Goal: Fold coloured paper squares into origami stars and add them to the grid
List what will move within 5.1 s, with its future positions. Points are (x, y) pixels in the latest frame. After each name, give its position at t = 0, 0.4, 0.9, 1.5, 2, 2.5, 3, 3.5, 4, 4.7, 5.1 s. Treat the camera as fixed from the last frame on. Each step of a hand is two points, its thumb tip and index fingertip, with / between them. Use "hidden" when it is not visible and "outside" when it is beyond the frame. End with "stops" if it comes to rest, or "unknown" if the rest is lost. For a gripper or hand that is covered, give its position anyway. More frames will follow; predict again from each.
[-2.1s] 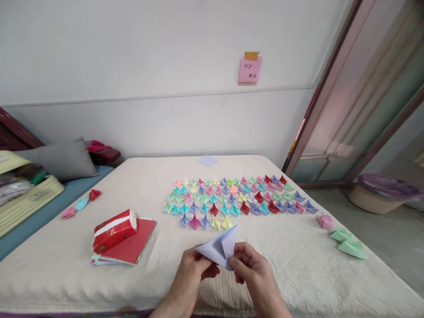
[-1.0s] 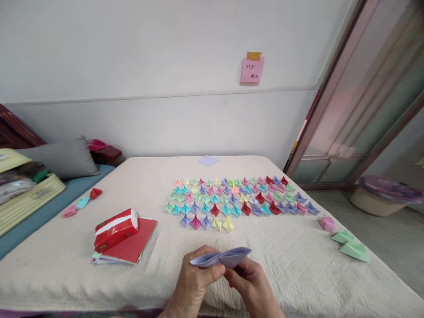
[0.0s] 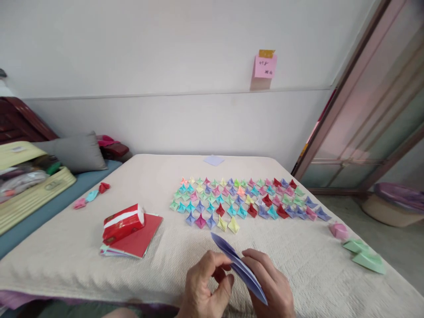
lavender folded origami paper: (240, 267) (237, 270) (236, 271) (232, 263) (236, 264) (231, 263) (230, 256) (239, 269) (236, 271) (235, 273) (233, 261)
left hand: (229, 274)/(233, 264) (222, 271)/(234, 273) (219, 273)/(232, 267) (224, 269)/(235, 273) (223, 272)/(232, 277) (223, 269)/(235, 268) (227, 272)/(236, 267) (223, 273)/(235, 277) (232, 275)/(241, 271) (230, 275)/(239, 271) (221, 250)/(224, 243)
right hand: (248, 267)/(239, 262) (251, 269)/(239, 263) (247, 268)/(235, 263) (242, 265)/(231, 264) (242, 263)/(235, 243) (240, 269)/(233, 256) (237, 275)/(226, 259) (248, 280)/(236, 259) (244, 269)/(236, 252) (242, 268)/(246, 261) (242, 256)/(250, 254)

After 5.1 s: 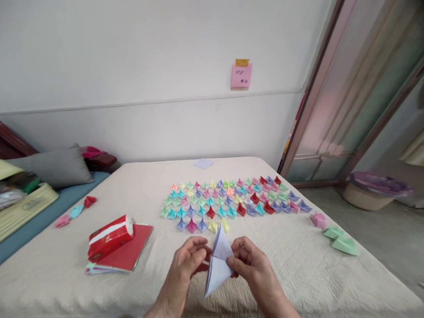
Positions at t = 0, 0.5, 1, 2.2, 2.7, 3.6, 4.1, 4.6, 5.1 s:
lavender folded origami paper: (219, 261) (218, 259) (219, 278) (213, 280) (211, 272) (219, 273) (218, 254) stops
left hand: (206, 252)/(210, 245) (219, 266)/(219, 278) (214, 266)/(216, 272) (223, 281)/(229, 275) (210, 269)/(217, 270) (208, 269)/(219, 254) (218, 258)/(217, 255) (217, 260)/(214, 250) (217, 265)/(209, 249)
right hand: (226, 256)/(235, 253) (220, 267)/(223, 271) (224, 276)/(224, 281) (218, 278)/(227, 282) (219, 276)/(215, 272) (232, 266)/(220, 262) (229, 250)/(225, 257) (226, 256)/(230, 257) (228, 255)/(227, 239)

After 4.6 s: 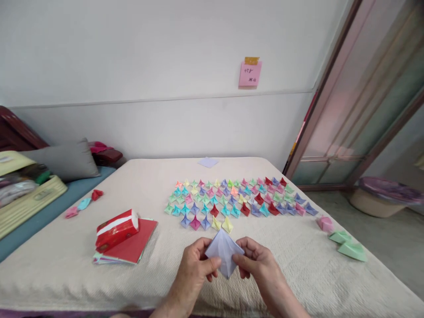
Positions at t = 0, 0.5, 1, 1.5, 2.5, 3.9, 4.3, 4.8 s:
lavender folded origami paper: (225, 252) (225, 251) (227, 255) (226, 255) (225, 249) (224, 256) (223, 256) (224, 262)
left hand: (222, 257)/(219, 247) (223, 261)/(214, 245) (228, 288)/(224, 256) (221, 274)/(217, 249) (212, 261)/(221, 264) (221, 264)/(219, 249) (222, 276)/(224, 266) (221, 259)/(219, 268)
right hand: (231, 253)/(234, 254) (234, 252)/(232, 237) (232, 255)/(230, 238) (232, 254)/(231, 238) (238, 257)/(235, 249) (238, 258)/(226, 260) (237, 261)/(227, 260) (229, 258)/(230, 264)

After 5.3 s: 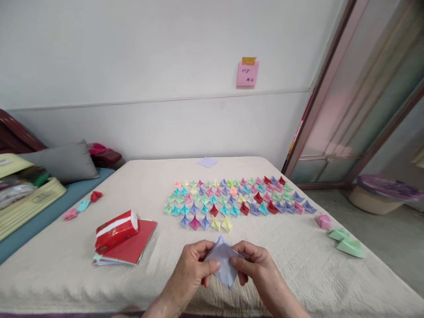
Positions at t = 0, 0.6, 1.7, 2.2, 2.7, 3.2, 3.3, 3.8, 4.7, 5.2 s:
lavender folded origami paper: (224, 261) (226, 258) (224, 254) (225, 253) (228, 253) (228, 254) (228, 255) (229, 258) (231, 260) (231, 256)
left hand: (223, 261)/(225, 255) (215, 263)/(227, 268) (220, 268)/(228, 272) (218, 263)/(216, 266) (216, 253)/(207, 235) (222, 264)/(219, 247) (221, 262)/(219, 252) (219, 264)/(227, 272) (222, 267)/(230, 277) (221, 255)/(219, 264)
right hand: (229, 257)/(231, 263) (239, 263)/(234, 267) (242, 263)/(235, 269) (229, 260)/(230, 255) (230, 256)/(235, 268) (230, 256)/(235, 268) (229, 257)/(233, 268) (229, 258)/(234, 271) (230, 259)/(235, 269) (229, 255)/(236, 268)

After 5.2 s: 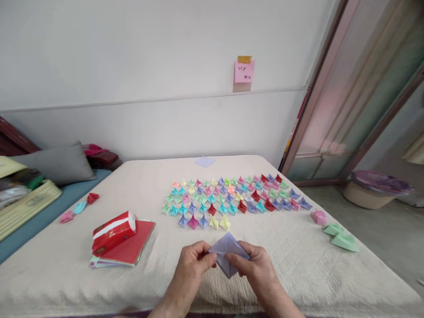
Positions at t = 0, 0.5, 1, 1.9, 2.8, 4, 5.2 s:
lavender folded origami paper: (228, 254) (224, 259) (227, 256) (219, 244) (227, 274) (228, 270) (223, 271)
left hand: (218, 252)/(217, 261) (223, 254)/(220, 262) (218, 248)/(219, 256) (217, 251)/(219, 251) (218, 268)/(223, 250) (218, 269)/(229, 275) (224, 265)/(222, 276)
right hand: (227, 253)/(233, 265) (223, 257)/(232, 269) (225, 254)/(233, 266) (224, 251)/(228, 258) (227, 267)/(229, 266) (241, 267)/(236, 271) (227, 261)/(234, 269)

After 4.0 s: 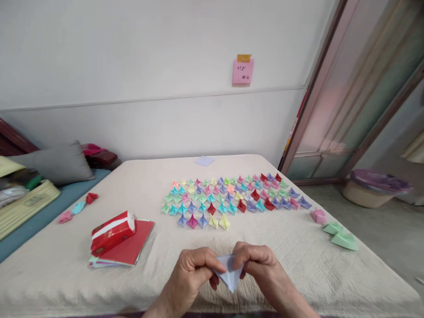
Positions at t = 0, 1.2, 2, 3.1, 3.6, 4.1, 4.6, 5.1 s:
lavender folded origami paper: (228, 269) (223, 270) (225, 267) (223, 264) (222, 259) (222, 255) (222, 251) (222, 249)
left hand: (218, 269)/(228, 275) (224, 264)/(222, 276) (223, 262)/(219, 270) (231, 266)/(229, 276) unknown
right hand: (240, 267)/(235, 271) (227, 261)/(234, 269) (225, 262)/(226, 270) (226, 258)/(233, 270) unknown

